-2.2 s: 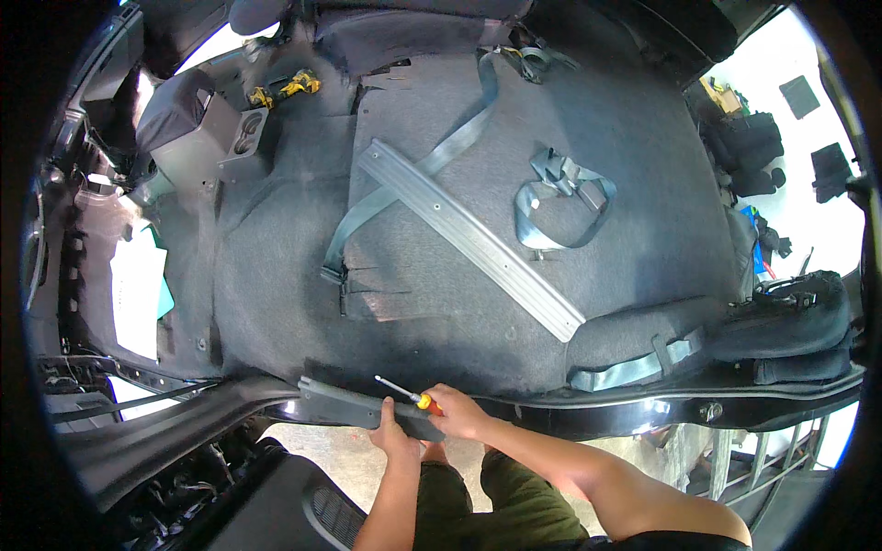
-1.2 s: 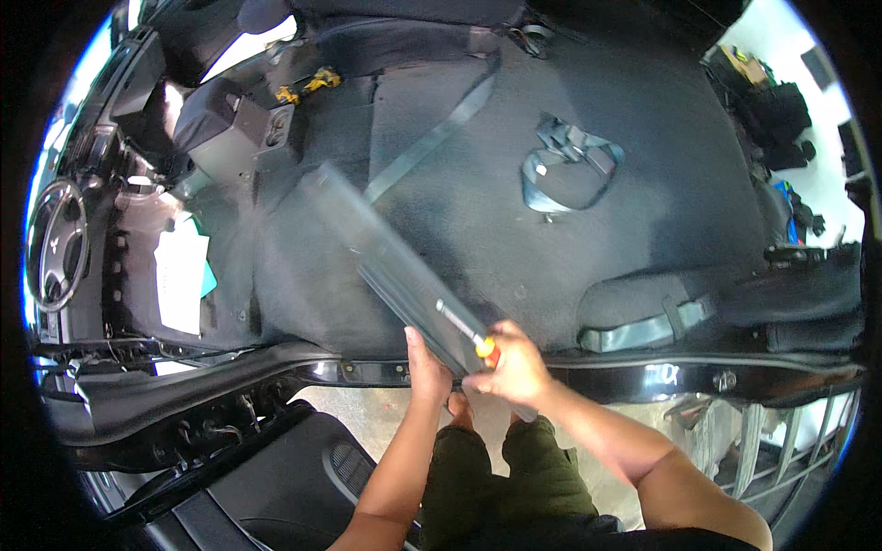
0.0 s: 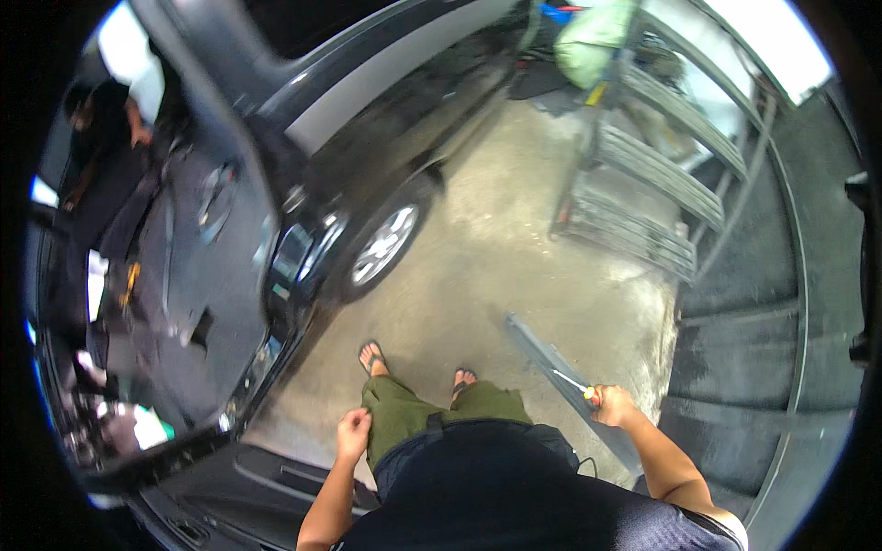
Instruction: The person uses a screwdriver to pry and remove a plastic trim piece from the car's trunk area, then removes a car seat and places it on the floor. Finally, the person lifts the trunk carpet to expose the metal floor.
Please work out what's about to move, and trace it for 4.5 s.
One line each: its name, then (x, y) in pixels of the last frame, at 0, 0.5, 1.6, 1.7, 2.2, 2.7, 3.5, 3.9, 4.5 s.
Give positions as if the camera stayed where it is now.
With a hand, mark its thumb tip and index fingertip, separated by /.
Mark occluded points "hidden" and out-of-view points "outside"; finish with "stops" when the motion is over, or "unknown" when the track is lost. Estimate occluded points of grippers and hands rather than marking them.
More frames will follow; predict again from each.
long gray plastic sill trim: (576, 393) (606, 287) (582, 89) (580, 85) (550, 34) outside outside outside outside
red and yellow screwdriver: (586, 391) (625, 299) (595, 77) (593, 74) (568, 37) outside outside outside outside
left hand: (370, 416)/(367, 412) (405, 322)/(402, 320) (562, 87)/(565, 98) (561, 85)/(562, 96) (544, 41)/(539, 47) (505, 2)/(498, 4) outside outside outside
right hand: (591, 417)/(596, 402) (604, 331)/(622, 322) (592, 84)/(600, 88) (591, 81)/(599, 86) (564, 41)/(571, 46) outside outside outside outside

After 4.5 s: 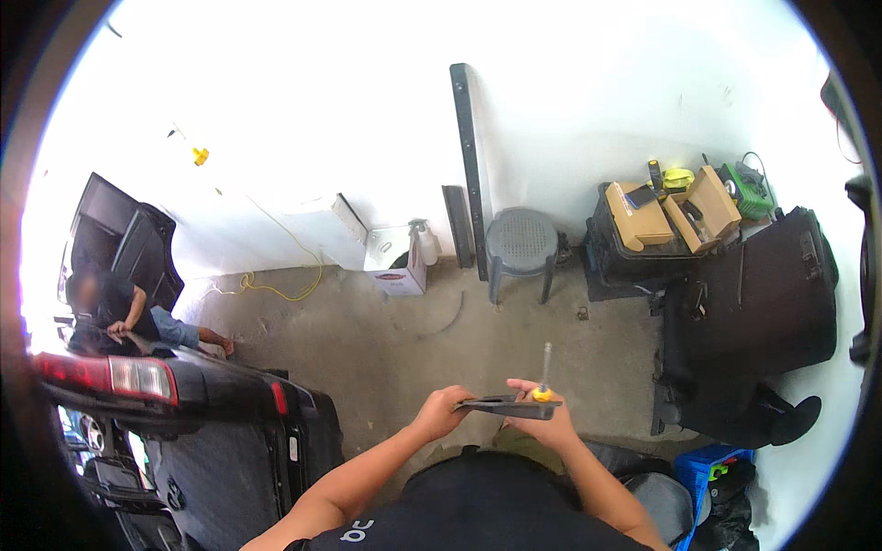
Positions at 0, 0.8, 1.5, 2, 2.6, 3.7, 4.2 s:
long gray plastic sill trim: (504, 408) (454, 245) (456, 228) (458, 218) stops
red and yellow screwdriver: (543, 388) (576, 392) (524, 257) (526, 243) stops
left hand: (471, 405)/(476, 398) (451, 276)/(449, 268) (451, 249)/(449, 249) (432, 302)/(430, 304) (407, 320)/(413, 319) (515, 300)/(519, 298) (512, 286)/(508, 280)
right hand: (511, 419)/(515, 385) (554, 417)/(559, 421) (515, 274)/(525, 276) (513, 260)/(530, 261) (498, 406)/(504, 412) (435, 482)/(438, 486) (487, 493)/(500, 502)

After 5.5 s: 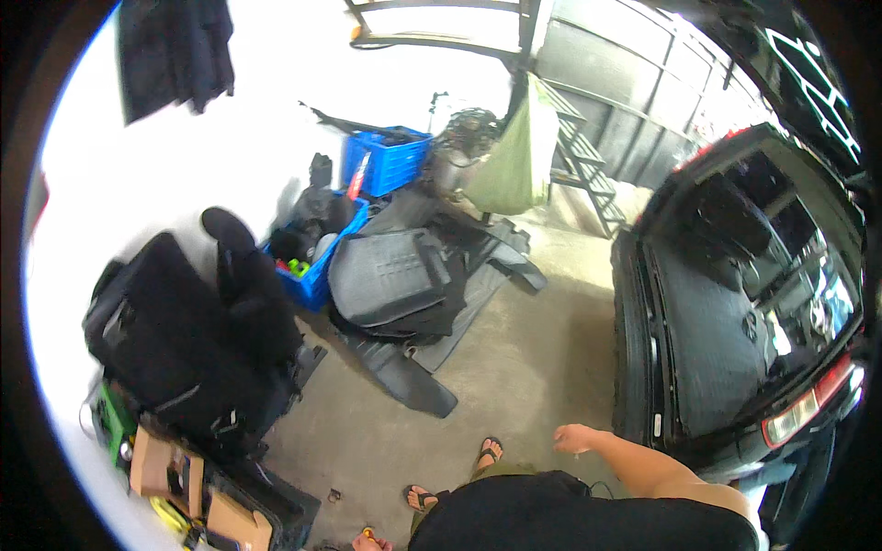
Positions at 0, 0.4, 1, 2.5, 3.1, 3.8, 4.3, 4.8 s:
red and yellow screwdriver: (368, 533) (460, 399) (575, 331) (656, 270) (680, 269) (676, 258) stops
black folded car seat with headrest: hidden hidden (731, 229) (731, 229) (731, 229) (741, 283) (742, 295) (742, 262)
left hand: (379, 531)/(376, 527) (448, 421)/(443, 418) (539, 341)/(534, 340) (543, 214)/(541, 215) (585, 209)/(584, 212) (733, 283)/(734, 283) (736, 295)/(740, 297) (682, 269)/(694, 279)
right hand: (554, 449)/(555, 437) (566, 410)/(565, 407) (566, 353)/(568, 356) (650, 286)/(649, 291) (661, 278)/(669, 284) (694, 345)/(686, 344) (695, 344)/(692, 338) (630, 363)/(628, 364)

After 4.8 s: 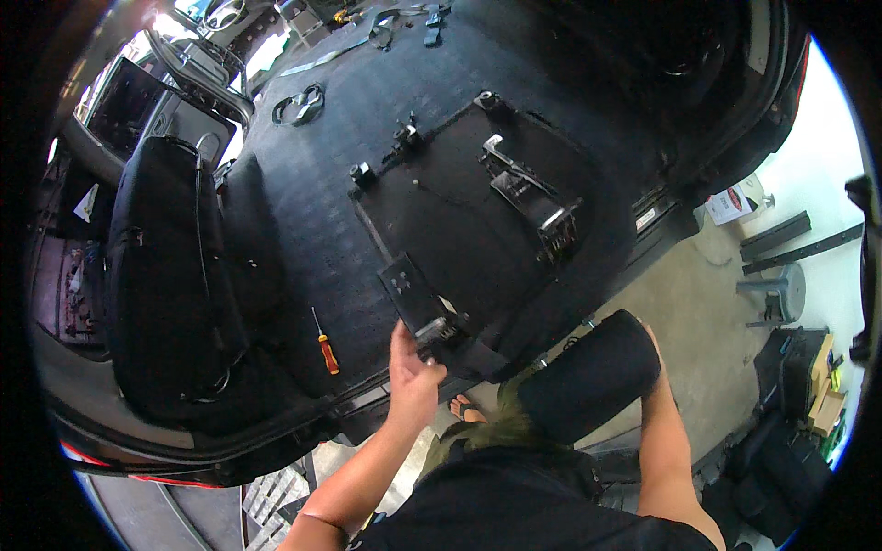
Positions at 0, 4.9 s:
black folded car seat with headrest: (482, 248) (827, 339)
left hand: (442, 369)/(414, 313) (794, 241)/(791, 241)

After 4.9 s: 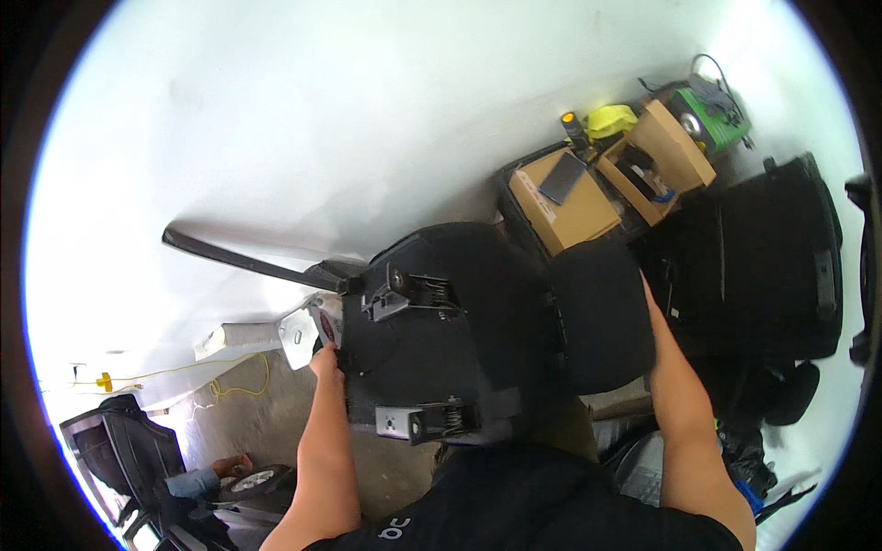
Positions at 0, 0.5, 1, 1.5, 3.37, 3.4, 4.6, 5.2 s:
black folded car seat with headrest: (469, 335) (480, 299) (470, 294) (487, 331) (526, 440) (528, 436) (575, 403) (605, 391)
left hand: (333, 344)/(334, 347) (353, 342)/(354, 343) (357, 352)/(360, 352) (361, 324)/(364, 323) (533, 369)/(521, 363) (534, 368)/(521, 362) (603, 361)/(589, 356) (605, 375)/(625, 353)

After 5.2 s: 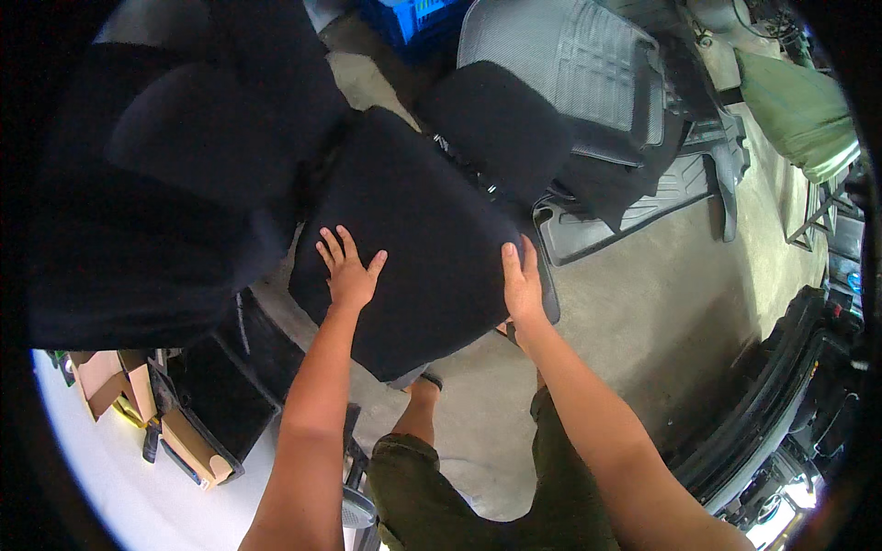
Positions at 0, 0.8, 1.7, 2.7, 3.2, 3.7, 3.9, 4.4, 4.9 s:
black folded car seat with headrest: (413, 241) (419, 259) (419, 259) hidden hidden hidden hidden hidden hidden
left hand: (384, 254)/(339, 225) (402, 481)/(385, 451) (545, 477)/(525, 471) (728, 380)/(720, 356) (807, 334)/(810, 327) (803, 343)/(809, 333) stops
right hand: (508, 244)/(524, 241) (643, 399)/(646, 391) (596, 503)/(592, 496) (732, 455)/(725, 465) (746, 446)/(733, 466) stops

